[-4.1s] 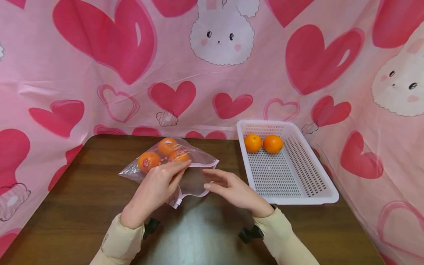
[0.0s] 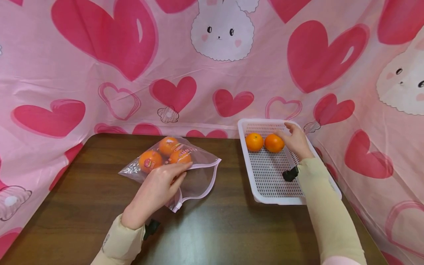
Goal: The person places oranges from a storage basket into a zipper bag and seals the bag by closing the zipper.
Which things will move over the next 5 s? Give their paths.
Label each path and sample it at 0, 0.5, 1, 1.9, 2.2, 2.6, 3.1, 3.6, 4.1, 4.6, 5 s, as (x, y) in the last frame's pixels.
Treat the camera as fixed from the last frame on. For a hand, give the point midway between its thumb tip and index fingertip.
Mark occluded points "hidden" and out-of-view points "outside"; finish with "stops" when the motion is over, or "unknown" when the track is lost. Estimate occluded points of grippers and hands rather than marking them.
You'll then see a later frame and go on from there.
orange: (274, 143) (274, 143) (274, 143) (273, 145) (274, 144) (275, 142) (275, 136) (275, 133) (273, 133) (272, 131) (270, 130)
right hand: (282, 126) (280, 134) (277, 140) (276, 142) (275, 140) (275, 137) (277, 132) (277, 128) (276, 127) (275, 125) (273, 124)

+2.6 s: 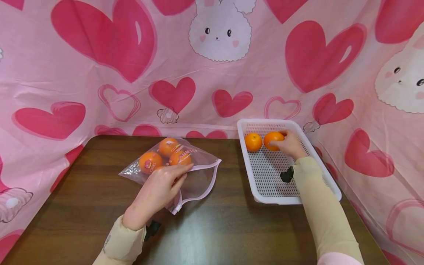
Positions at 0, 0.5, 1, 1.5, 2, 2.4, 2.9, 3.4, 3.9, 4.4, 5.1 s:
orange: (274, 141) (274, 136) (273, 132) (272, 133) (270, 131) (268, 130) (266, 130) (262, 133) (259, 135) (254, 136) (246, 140)
right hand: (275, 137) (276, 132) (276, 127) (275, 127) (273, 125) (272, 124) (269, 124) (266, 127) (263, 129) (258, 131) (249, 135)

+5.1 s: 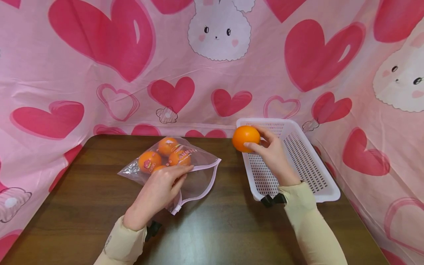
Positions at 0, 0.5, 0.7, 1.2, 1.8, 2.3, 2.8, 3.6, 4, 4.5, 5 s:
orange: (246, 139) (237, 142) (235, 144) (228, 151) (220, 162) (212, 174) (205, 185) (197, 184) (190, 185) (183, 188) (180, 187)
right hand: (248, 134) (241, 137) (238, 139) (231, 146) (222, 157) (212, 170) (205, 181) (195, 180) (187, 182) (183, 185) (176, 183)

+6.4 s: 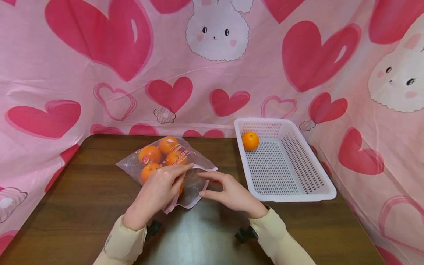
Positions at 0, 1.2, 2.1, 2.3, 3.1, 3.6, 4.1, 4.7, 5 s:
right hand: (198, 186) (236, 150) (248, 138) (251, 136) (255, 129) (257, 129) (253, 132) (249, 138) (249, 138)

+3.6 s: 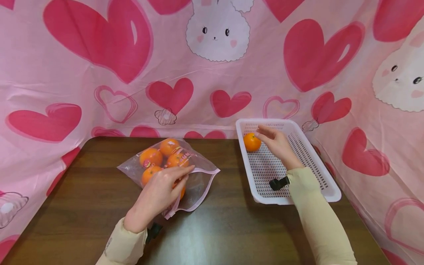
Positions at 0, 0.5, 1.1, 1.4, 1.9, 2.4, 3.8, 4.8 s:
orange: (252, 142) (252, 142) (251, 142) (251, 144) (253, 149) (254, 154) (257, 140) (251, 135)
right hand: (259, 130) (255, 133) (251, 139) (251, 139) (252, 148) (251, 154) (254, 139) (250, 132)

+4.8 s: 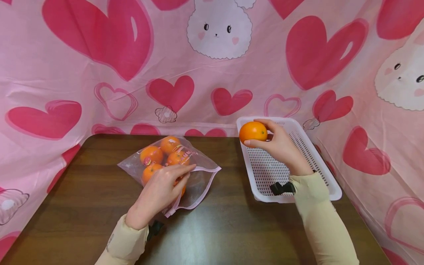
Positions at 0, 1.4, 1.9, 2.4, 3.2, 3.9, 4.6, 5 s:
orange: (253, 134) (220, 170) (206, 186) (202, 189) (196, 178) (190, 171) stops
left hand: (192, 173) (190, 172) (189, 171) (189, 171) (189, 172) (190, 172) (191, 173) (196, 185)
right hand: (251, 131) (216, 169) (202, 187) (197, 191) (193, 179) (188, 175) (197, 185) (202, 188)

